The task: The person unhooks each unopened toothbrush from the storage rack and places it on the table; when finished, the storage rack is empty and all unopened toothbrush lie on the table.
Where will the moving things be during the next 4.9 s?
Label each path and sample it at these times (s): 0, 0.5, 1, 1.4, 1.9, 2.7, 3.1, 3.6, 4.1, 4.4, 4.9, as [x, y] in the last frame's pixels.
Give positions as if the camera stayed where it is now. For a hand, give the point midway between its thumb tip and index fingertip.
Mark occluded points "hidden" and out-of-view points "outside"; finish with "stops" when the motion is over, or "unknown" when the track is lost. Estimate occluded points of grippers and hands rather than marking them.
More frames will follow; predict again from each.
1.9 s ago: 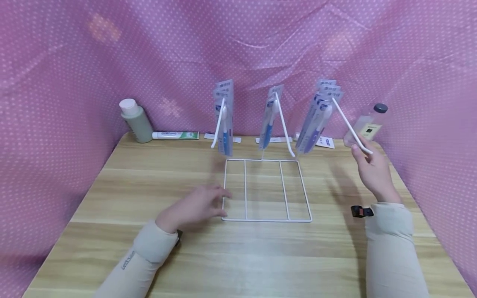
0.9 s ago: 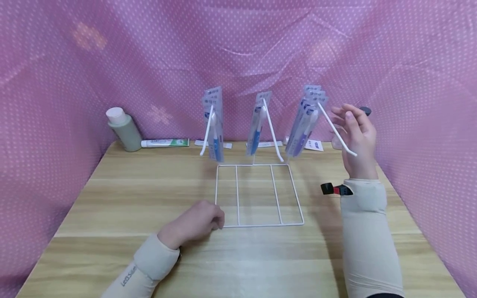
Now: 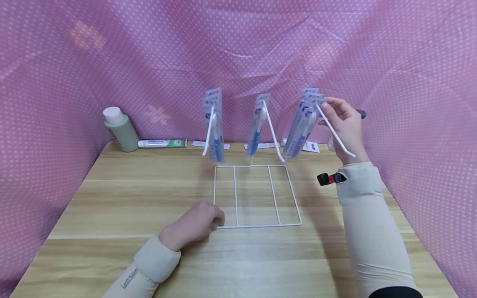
packaged purple toothbrush: [304, 129] [304, 130] [307, 138] [312, 146] [318, 159] [326, 175] [329, 180] [334, 183] [352, 183] [356, 181] [337, 189]
right hand: [319, 104] [316, 104] [319, 110] [324, 119] [331, 131] [341, 145] [344, 150] [351, 153] [373, 153] [373, 146] [334, 149]

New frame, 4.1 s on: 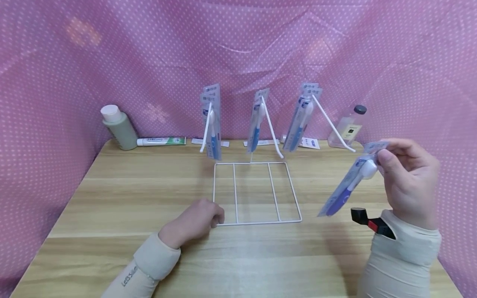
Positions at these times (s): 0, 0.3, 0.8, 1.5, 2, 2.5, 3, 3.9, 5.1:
packaged purple toothbrush: [353, 180] [355, 176] [336, 186] [322, 190] [318, 191] [316, 191] [316, 192] stops
right hand: [373, 148] [374, 142] [334, 145] [314, 159] [309, 163] [309, 163] [309, 162] [318, 118] [312, 96]

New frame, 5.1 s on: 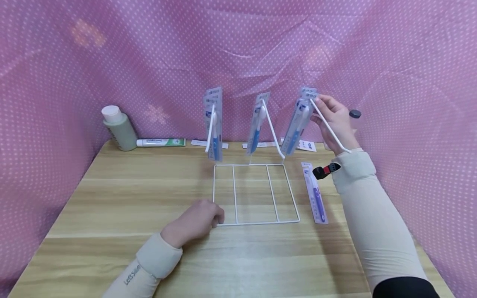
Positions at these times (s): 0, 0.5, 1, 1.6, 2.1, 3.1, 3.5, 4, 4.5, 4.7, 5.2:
packaged blue toothbrush: [299, 124] [299, 130] [307, 137] [314, 146] [323, 165] [332, 181] [335, 186] [356, 187] [346, 180] [340, 183] [333, 185]
right hand: [310, 100] [311, 102] [314, 107] [321, 117] [330, 133] [341, 146] [345, 146] [368, 143] [341, 141] [332, 147] [326, 155]

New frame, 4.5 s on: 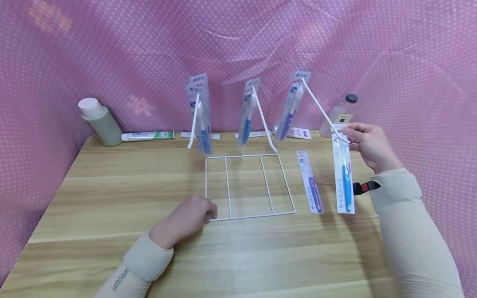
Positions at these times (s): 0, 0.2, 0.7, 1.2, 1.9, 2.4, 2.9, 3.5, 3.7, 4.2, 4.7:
packaged blue toothbrush: [343, 170] [335, 174] [332, 177] [326, 180] [325, 182] [325, 183] stops
right hand: [337, 129] [328, 136] [321, 144] [315, 150] [313, 152] [312, 153] [312, 154] [312, 155] [312, 156] [318, 135] [320, 86]

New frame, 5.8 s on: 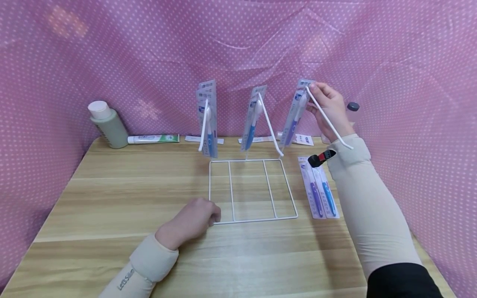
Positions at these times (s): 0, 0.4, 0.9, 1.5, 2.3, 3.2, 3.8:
packaged purple toothbrush: [296, 113] [299, 118] [305, 130] [313, 155] [332, 180] [361, 176] [344, 184]
right hand: [305, 87] [306, 88] [314, 97] [325, 119] [344, 141] [369, 131] [336, 152]

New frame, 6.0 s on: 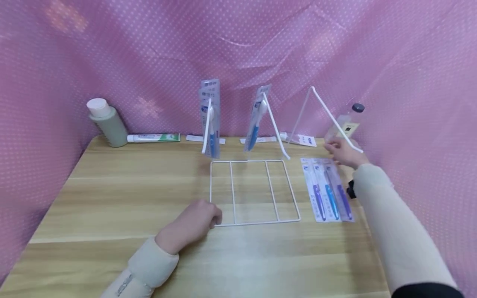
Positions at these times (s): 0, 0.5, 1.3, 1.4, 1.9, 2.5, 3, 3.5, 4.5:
packaged blue toothbrush: [257, 118] [257, 118] [255, 119] [256, 119] [263, 133] [282, 183] [351, 212] [368, 179] [351, 189]

